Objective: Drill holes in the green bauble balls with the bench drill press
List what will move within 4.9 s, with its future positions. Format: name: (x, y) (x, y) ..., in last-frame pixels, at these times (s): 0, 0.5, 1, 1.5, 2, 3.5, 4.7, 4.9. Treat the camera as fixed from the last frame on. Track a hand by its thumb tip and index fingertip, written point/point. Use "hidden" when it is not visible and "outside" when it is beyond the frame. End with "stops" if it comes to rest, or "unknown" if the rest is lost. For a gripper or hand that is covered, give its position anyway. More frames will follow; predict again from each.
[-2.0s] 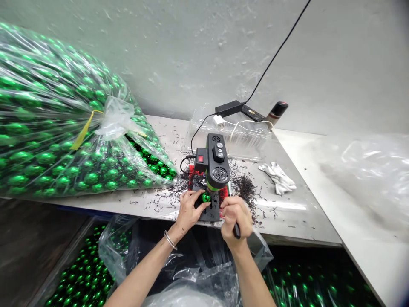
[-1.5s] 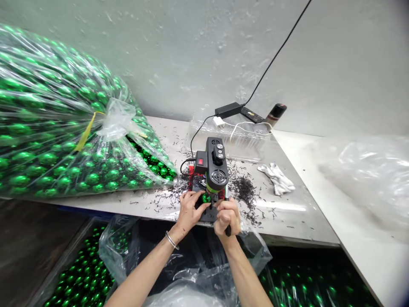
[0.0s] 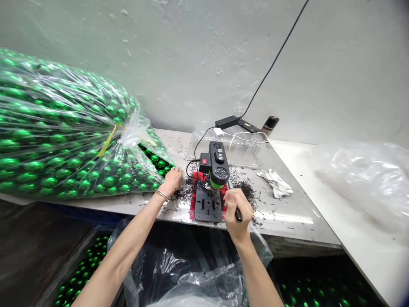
drill press lever with black grip: (237, 211) (239, 212) (238, 213) (235, 221) (226, 221) (241, 213) (231, 225) (233, 220)
shiny green bauble: hidden (189, 190) (207, 199) (210, 201) (211, 201) hidden hidden hidden
shiny green bauble: hidden hidden hidden hidden (176, 183) (202, 193) (209, 197) (209, 197)
left hand: (180, 179)/(183, 178) (192, 191)/(191, 184) (209, 202)/(209, 194) (214, 205)/(211, 196) (214, 205)/(212, 196) (205, 198)/(204, 191) (213, 205)/(211, 197) (214, 205)/(211, 196)
right hand: (231, 196)/(226, 208) (232, 197)/(227, 208) (231, 198)/(227, 210) (229, 206)/(222, 213) (225, 211)/(220, 217) (233, 195)/(229, 207) (225, 214)/(220, 218) (230, 208)/(225, 216)

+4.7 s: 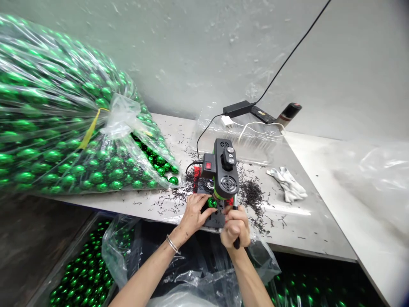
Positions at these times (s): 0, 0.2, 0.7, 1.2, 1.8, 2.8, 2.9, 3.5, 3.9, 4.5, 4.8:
drill press lever with black grip: (236, 239) (240, 238) (251, 237) (252, 238) (260, 233) (236, 239) (236, 239) (261, 231) (252, 235) stops
shiny green bauble: (212, 203) (211, 204) (195, 272) hidden hidden hidden hidden hidden hidden hidden hidden
shiny green bauble: (173, 181) (173, 181) (173, 179) (180, 182) (199, 193) (212, 204) (212, 203) (207, 219) (187, 254) hidden hidden
shiny green bauble: hidden hidden hidden hidden (175, 174) (175, 174) (175, 174) (175, 174) (176, 173) (191, 192) (198, 195)
left hand: (214, 208)/(212, 198) (216, 208)/(213, 197) (178, 186)/(178, 177) (180, 185)/(183, 178) (200, 193)/(197, 188) (214, 208)/(212, 197) (214, 208)/(212, 197) (212, 223)/(210, 206) (180, 176)/(179, 174) (190, 192)/(190, 184) (198, 194)/(196, 190)
right hand: (229, 225)/(223, 228) (237, 223)/(229, 231) (243, 211)/(236, 227) (242, 212)/(235, 228) (247, 206)/(240, 223) (234, 227)/(224, 228) (233, 227)/(224, 228) (246, 207)/(241, 225) (242, 210)/(237, 227) stops

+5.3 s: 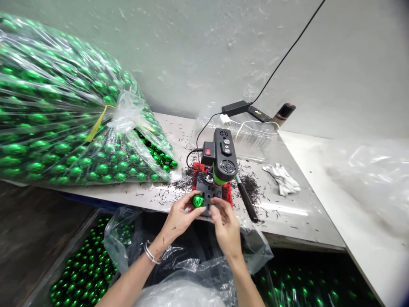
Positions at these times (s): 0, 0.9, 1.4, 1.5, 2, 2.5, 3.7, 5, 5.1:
drill press lever with black grip: (247, 200) (247, 200) (247, 200) (247, 200) (247, 200) (247, 200) (247, 200) (237, 223) (234, 223)
shiny green bauble: (198, 201) (244, 261) (225, 239) (210, 219) (189, 207) (191, 204) (196, 191) (210, 195) (211, 195)
left hand: (202, 207)/(201, 193) (244, 277)/(252, 257) (228, 250)/(231, 230) (214, 230)/(216, 214) (191, 213)/(194, 200) (192, 210)/(195, 200) (196, 190)/(196, 191) (212, 198)/(211, 190) (212, 198)/(211, 190)

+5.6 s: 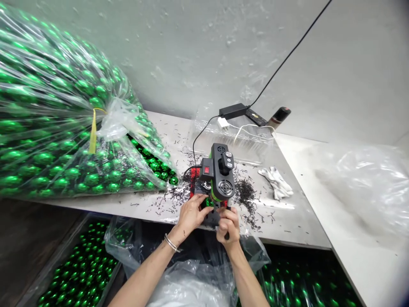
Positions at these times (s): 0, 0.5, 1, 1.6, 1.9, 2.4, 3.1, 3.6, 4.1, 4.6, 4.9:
drill press lever with black grip: (226, 233) (250, 235) (246, 235) (248, 236) (256, 231) (256, 233) (254, 236) (250, 237) (238, 238) (236, 239) (240, 239)
shiny green bauble: (209, 201) (206, 243) hidden hidden hidden hidden hidden hidden hidden hidden hidden
shiny green bauble: (173, 181) (173, 181) (178, 179) (184, 189) (192, 195) (199, 198) (210, 204) stops
left hand: (211, 206)/(210, 196) (208, 242)/(208, 217) (180, 182)/(180, 176) (185, 188)/(187, 184) (191, 191)/(192, 189) (201, 201)/(197, 192) (209, 207)/(207, 197) (212, 208)/(209, 197) (212, 208)/(209, 197) (211, 207)/(209, 197) (208, 206)/(207, 195)
right hand: (227, 225)/(219, 226) (245, 212)/(235, 224) (241, 215)/(233, 227) (240, 215)/(232, 227) (245, 209)/(238, 223) (244, 209)/(237, 223) (243, 211)/(236, 224) (240, 216)/(233, 226) (234, 224)/(224, 226) stops

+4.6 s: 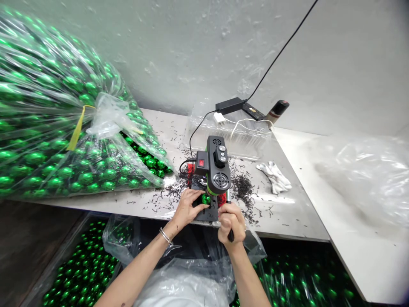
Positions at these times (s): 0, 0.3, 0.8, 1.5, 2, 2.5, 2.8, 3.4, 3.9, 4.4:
drill press lever with black grip: (230, 233) (234, 234) (241, 232) (243, 215) stops
shiny green bauble: (206, 199) (204, 198) (255, 187) (261, 175) (260, 178) (220, 205) (179, 232) (164, 240) (173, 235) (171, 229)
left hand: (208, 203)/(206, 193) (204, 201)/(203, 191) (194, 198)/(200, 192) (180, 190)/(179, 180) (182, 189)/(183, 181) (178, 202)/(181, 197) (170, 232)/(177, 220) (162, 239)/(171, 224) (167, 230)/(177, 224) (171, 223)/(176, 223)
right hand: (226, 219)/(218, 221) (228, 218)/(220, 222) (232, 213)/(223, 221) (262, 179)/(264, 172) (254, 176)/(254, 173) unknown

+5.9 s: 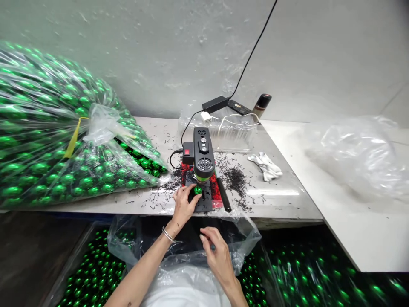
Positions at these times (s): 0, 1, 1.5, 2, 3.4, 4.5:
drill press lever with black grip: (224, 195) (221, 214) (220, 216) (219, 213) (230, 205) (237, 196)
shiny green bauble: hidden hidden hidden (164, 170) (167, 171) (220, 244)
left hand: (199, 194)/(198, 186) (202, 194)/(200, 186) (202, 195)/(200, 187) (202, 195)/(200, 187) (171, 173)/(171, 167) (222, 266)/(218, 225)
right hand: (204, 236)/(199, 231) (216, 200)/(210, 207) (215, 204)/(210, 208) (214, 203)/(209, 208) (217, 191)/(213, 203) unknown

